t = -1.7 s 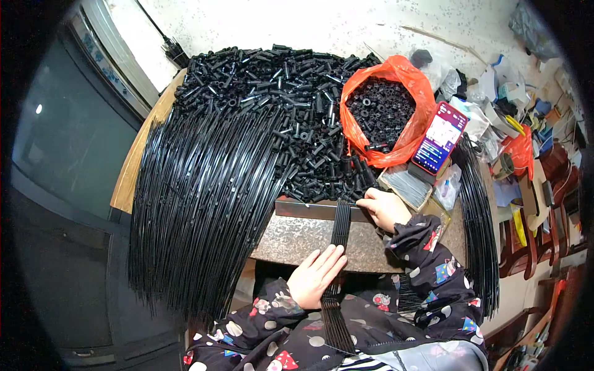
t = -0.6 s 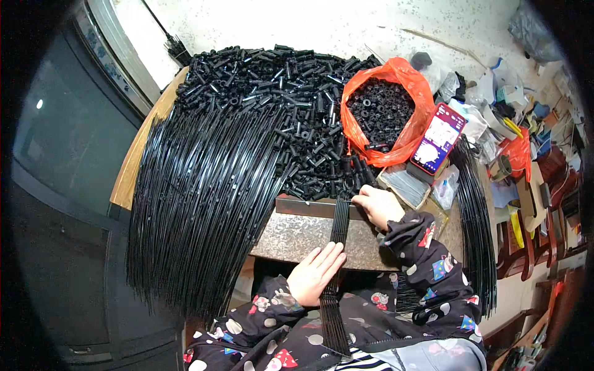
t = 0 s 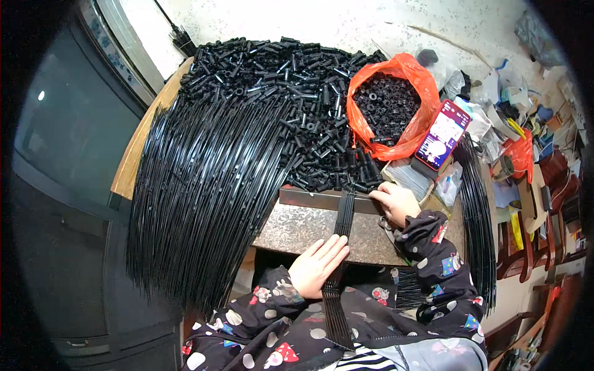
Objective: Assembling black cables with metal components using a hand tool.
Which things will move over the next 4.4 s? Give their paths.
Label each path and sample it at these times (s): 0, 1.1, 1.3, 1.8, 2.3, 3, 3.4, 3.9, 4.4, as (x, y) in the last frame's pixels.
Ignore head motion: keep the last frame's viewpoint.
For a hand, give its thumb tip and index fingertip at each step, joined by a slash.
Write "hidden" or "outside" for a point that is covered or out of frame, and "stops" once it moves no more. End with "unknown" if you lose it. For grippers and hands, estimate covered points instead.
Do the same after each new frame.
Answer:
bundle of thin black ribs: (335, 267) (338, 276) (336, 275) (337, 264) (336, 269) (336, 274) (336, 276) (338, 270) (341, 282)
right hand: (388, 212)/(381, 204) (386, 216)/(380, 209) (385, 215)/(379, 207) (414, 187)/(418, 181) (385, 209)/(378, 201) (387, 214)/(382, 207) (384, 210)/(377, 203) (372, 209)/(367, 199) (355, 341)/(339, 334)

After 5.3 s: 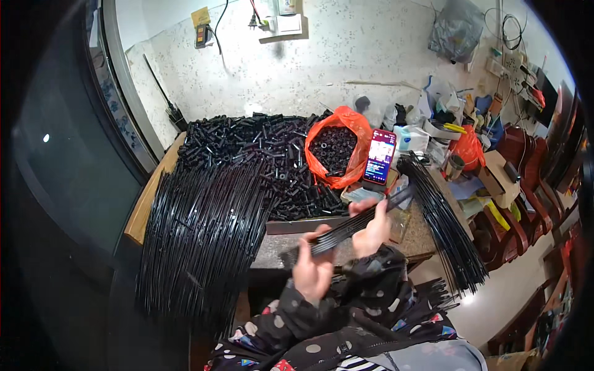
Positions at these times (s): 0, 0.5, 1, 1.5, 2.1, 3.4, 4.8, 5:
bundle of thin black ribs: (348, 229) (325, 270) (325, 293) (329, 292) (325, 312) (319, 326) stops
black plastic runner tube: hidden hidden hidden hidden hidden (285, 272) (295, 286) (291, 281)
left hand: (300, 249)/(320, 245) (327, 238)/(321, 217) (317, 268)/(345, 240) (291, 168)/(289, 162) (311, 216)/(303, 212) (314, 279)/(318, 271) (321, 287)/(314, 275) (318, 285)/(311, 274)
right hand: (385, 209)/(366, 207) (329, 261)/(319, 262) (336, 269)/(329, 268) (337, 266)/(332, 268) (332, 265)/(328, 266) (327, 278)/(331, 271) (323, 279)/(327, 272) (321, 281)/(324, 274)

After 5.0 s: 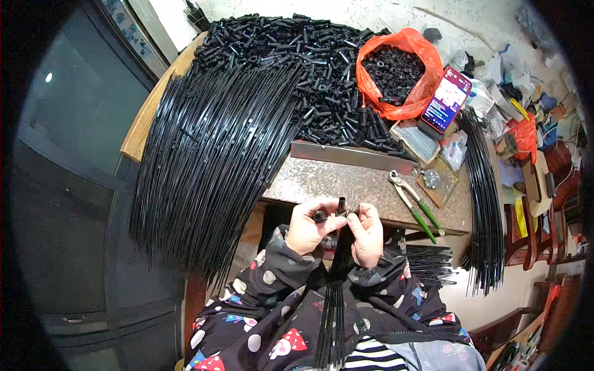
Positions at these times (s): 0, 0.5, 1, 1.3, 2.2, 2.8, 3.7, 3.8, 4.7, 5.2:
bundle of thin black ribs: (336, 278) (335, 281) (339, 283) (341, 274) (340, 277) (340, 283) (342, 282) (345, 284) (345, 242) (331, 256)
black plastic runner tube: (341, 206) (337, 213) (337, 221) (346, 185) (349, 186) (355, 203) (365, 216) (364, 232) (365, 196) (338, 236)
thin metal tie wire: (351, 211) (341, 220) (347, 220) (356, 208) (353, 216) (351, 222) (374, 226) (374, 230) (359, 236) (351, 239)
left hand: (350, 229)/(345, 213) (338, 236)/(343, 226) (336, 239)/(338, 231) (366, 200)/(377, 195) (352, 213)/(355, 202) (354, 250)/(361, 222) (351, 246)/(359, 233) (354, 253)/(357, 244) (364, 236)/(364, 210) (339, 265)/(342, 248)
right hand: (354, 225)/(360, 218) (354, 235)/(333, 220) (348, 238)/(339, 235) (355, 228)/(351, 228) (356, 227)/(350, 228) (363, 235)/(355, 232) (370, 240)/(358, 240) (359, 252)/(353, 249) (360, 229)/(368, 220) (346, 266)/(350, 253)

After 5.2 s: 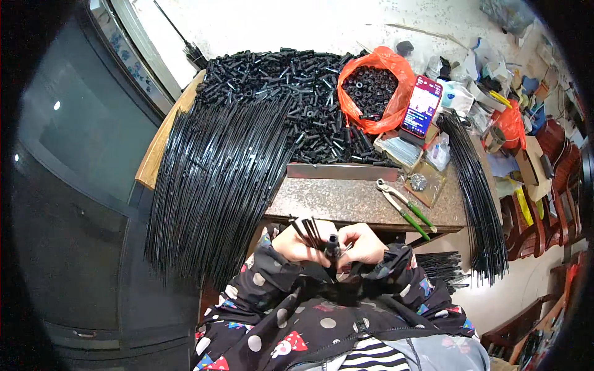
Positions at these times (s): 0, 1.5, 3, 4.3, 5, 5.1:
bundle of thin black ribs: (328, 264) (297, 217) (271, 214) (294, 213) (302, 201) (283, 204)
green-handled pincers: (404, 206) (401, 204) (348, 264) (363, 250) (361, 239) (358, 225)
black plastic runner tube: (332, 246) (297, 196) (275, 201) (304, 195) (315, 184) (294, 187)
left hand: (335, 271)/(337, 256) (337, 225)/(328, 219) (317, 262)/(326, 204) (341, 268)/(339, 197) (351, 250)/(337, 197) (333, 249)/(317, 201)
right hand: (344, 274)/(346, 261) (411, 232)/(414, 212) (372, 310)/(366, 312) (385, 294)/(377, 291) (378, 278)/(374, 243) (390, 250)/(392, 222)

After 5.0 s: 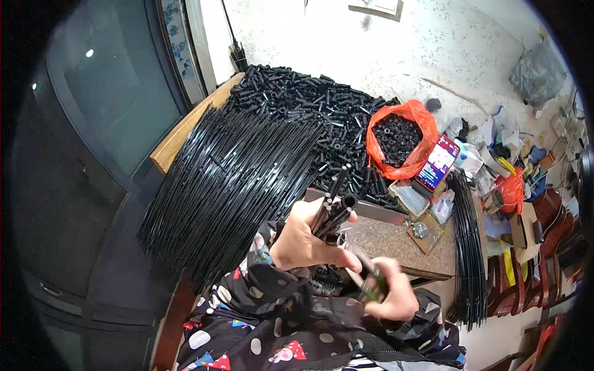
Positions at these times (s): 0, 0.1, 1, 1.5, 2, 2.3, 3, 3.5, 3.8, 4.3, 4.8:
bundle of thin black ribs: (325, 224) (308, 224) (321, 225) (315, 232) (314, 214) (309, 226) (321, 218) (311, 213) (317, 222) (334, 228) (334, 229)
green-handled pincers: (362, 269) (363, 256) (361, 283) (360, 271) (365, 254) (387, 246) (366, 276) (351, 270) (368, 253) (382, 256) (369, 284)
black plastic runner tube: (341, 211) (322, 210) (337, 214) (322, 210) (319, 207) (315, 217) (336, 203) (321, 201) (324, 215) (347, 222) (347, 217)
left hand: (361, 277)/(358, 228) (346, 273)/(339, 227) (365, 263)/(350, 240) (365, 258)/(360, 228) (346, 235)/(339, 215) (343, 258)/(333, 239) (337, 242)/(345, 229) (346, 229)/(347, 225) (362, 263)/(345, 224) (377, 280)/(368, 228) (377, 269)/(361, 244)
right hand: (372, 308)/(376, 274) (389, 284)/(398, 259) (373, 315)/(352, 286) (361, 296)/(361, 283) (375, 301)/(375, 279) (398, 305)/(399, 285) (401, 302)/(383, 314) (368, 325)/(359, 315) (392, 280)/(400, 258) (398, 272)/(412, 250) (378, 318)/(359, 292)

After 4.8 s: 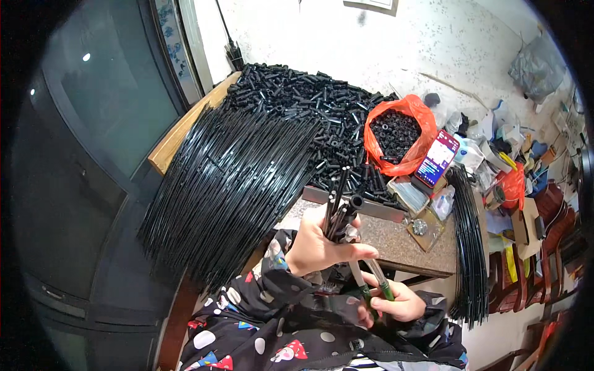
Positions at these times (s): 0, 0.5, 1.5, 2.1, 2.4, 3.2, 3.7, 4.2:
bundle of thin black ribs: (335, 224) (316, 220) (355, 241) (367, 252) (367, 256) (337, 232) (343, 227) (332, 234)
green-handled pincers: (370, 280) (382, 245) (456, 206) (442, 227) (449, 263) (373, 281) (377, 270) (372, 276)
black plastic runner tube: (348, 212) (321, 218) (358, 240) (377, 245) (377, 250) (345, 225) (354, 224) (343, 226)
left hand: (377, 264)/(361, 239) (359, 251)/(352, 220) (383, 274)/(385, 248) (404, 278)/(397, 236) (397, 286)/(389, 233) (380, 266)/(370, 241) (379, 255)/(368, 239) (377, 252)/(366, 235)
right hand: (380, 314)/(361, 288) (370, 280)/(367, 278) (433, 233)/(440, 229) (390, 267)/(401, 256) (386, 272)/(403, 262) (385, 313)/(367, 288) (389, 302)/(383, 272) (375, 303)/(371, 275)

